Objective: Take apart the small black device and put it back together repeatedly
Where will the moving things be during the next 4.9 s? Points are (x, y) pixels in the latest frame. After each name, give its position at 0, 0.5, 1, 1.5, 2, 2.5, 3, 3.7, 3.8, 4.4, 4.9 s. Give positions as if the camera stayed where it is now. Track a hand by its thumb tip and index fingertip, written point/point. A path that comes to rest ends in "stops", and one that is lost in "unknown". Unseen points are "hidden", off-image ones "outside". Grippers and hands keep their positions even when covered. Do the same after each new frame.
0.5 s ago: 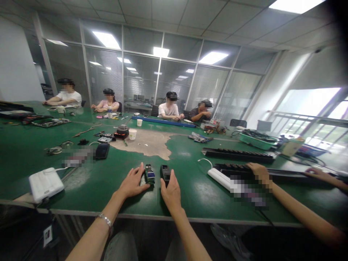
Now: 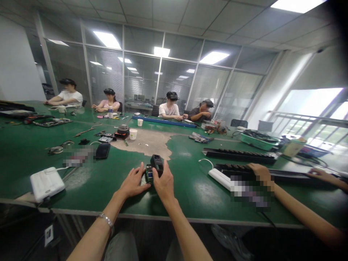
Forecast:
black plastic device cover: (158, 165) (150, 169) (149, 172) (152, 167) (166, 171) (165, 175) (164, 172) (150, 169) (151, 170) (149, 172) (160, 163)
right hand: (157, 169)/(166, 159) (149, 174)/(158, 162) (147, 177)/(157, 165) (152, 169)/(161, 159) (166, 174)/(174, 166) (163, 179)/(173, 169) (162, 174)/(171, 166) (149, 171)/(158, 161) (148, 173)/(157, 162) (147, 175)/(156, 165) (158, 166)/(167, 157)

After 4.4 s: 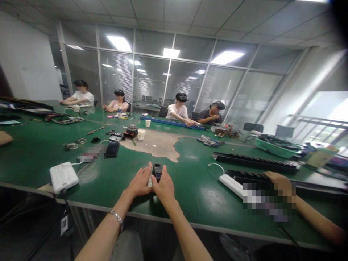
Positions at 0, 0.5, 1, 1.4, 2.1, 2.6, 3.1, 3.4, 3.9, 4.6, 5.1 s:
black plastic device cover: (158, 173) (169, 164) (175, 177) (175, 177) (165, 167) (158, 171) (158, 173) (159, 171) (173, 174) (172, 176) (160, 168)
right hand: (155, 176)/(165, 166) (167, 167)/(176, 159) (174, 179)/(183, 170) (172, 180)/(182, 171) (166, 169)/(173, 161) (157, 173)/(165, 163) (155, 178)/(165, 167) (158, 174)/(166, 163) (172, 177)/(181, 168) (171, 178)/(179, 170) (159, 171)/(167, 161)

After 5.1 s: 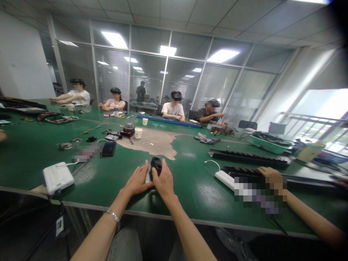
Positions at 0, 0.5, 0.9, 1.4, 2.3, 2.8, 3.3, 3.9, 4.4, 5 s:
black plastic device cover: (157, 166) (154, 171) (154, 171) (169, 166) (170, 171) (157, 166) (154, 171) (160, 162) (170, 172) (169, 173)
right hand: (156, 169)/(164, 159) (153, 176)/(161, 165) (153, 174)/(163, 163) (168, 168)/(178, 159) (169, 173)/(179, 165) (155, 170)/(164, 160) (152, 175)/(161, 165) (159, 166)/(169, 157) (169, 174)/(178, 166) (167, 177)/(176, 167)

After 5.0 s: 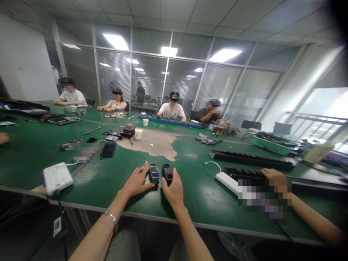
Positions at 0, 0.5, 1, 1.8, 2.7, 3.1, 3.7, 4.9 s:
black plastic device cover: (167, 174) (168, 169) (154, 169) (153, 172) (168, 173) (167, 175) (165, 167) (153, 172)
right hand: (165, 178)/(175, 169) (166, 172)/(176, 164) (153, 172)/(163, 162) (151, 173)/(160, 165) (167, 173)/(177, 166) (165, 176)/(175, 168) (164, 170)/(173, 162) (152, 176)/(161, 165)

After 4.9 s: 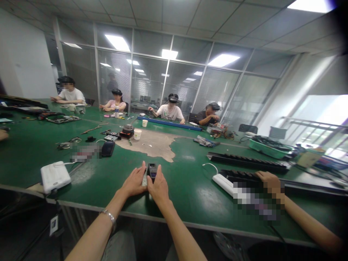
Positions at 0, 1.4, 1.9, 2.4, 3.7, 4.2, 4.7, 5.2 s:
black plastic device cover: (152, 173) (165, 171) (154, 169) (152, 173) (169, 174) (169, 175) (154, 170) (153, 168)
right hand: (151, 176)/(160, 165) (164, 174)/(174, 166) (152, 173)/(162, 162) (149, 176)/(160, 165) (169, 177)/(177, 169) (168, 177)/(176, 169) (154, 173)/(163, 164) (152, 173)/(161, 163)

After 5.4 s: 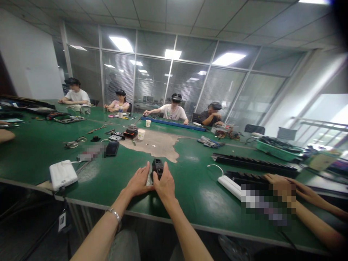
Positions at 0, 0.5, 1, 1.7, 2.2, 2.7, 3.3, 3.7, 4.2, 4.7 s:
black plastic device cover: (158, 169) (155, 173) (157, 169) (171, 175) (167, 168) (157, 167) (155, 172) (155, 173) (165, 165) (170, 175)
right hand: (157, 173)/(166, 162) (152, 176)/(163, 166) (157, 171)/(165, 162) (170, 178)/(179, 170) (168, 170)/(174, 162) (157, 169)/(163, 160) (154, 176)/(161, 165) (154, 175)/(162, 165) (165, 168)/(173, 159) (170, 179)/(178, 170)

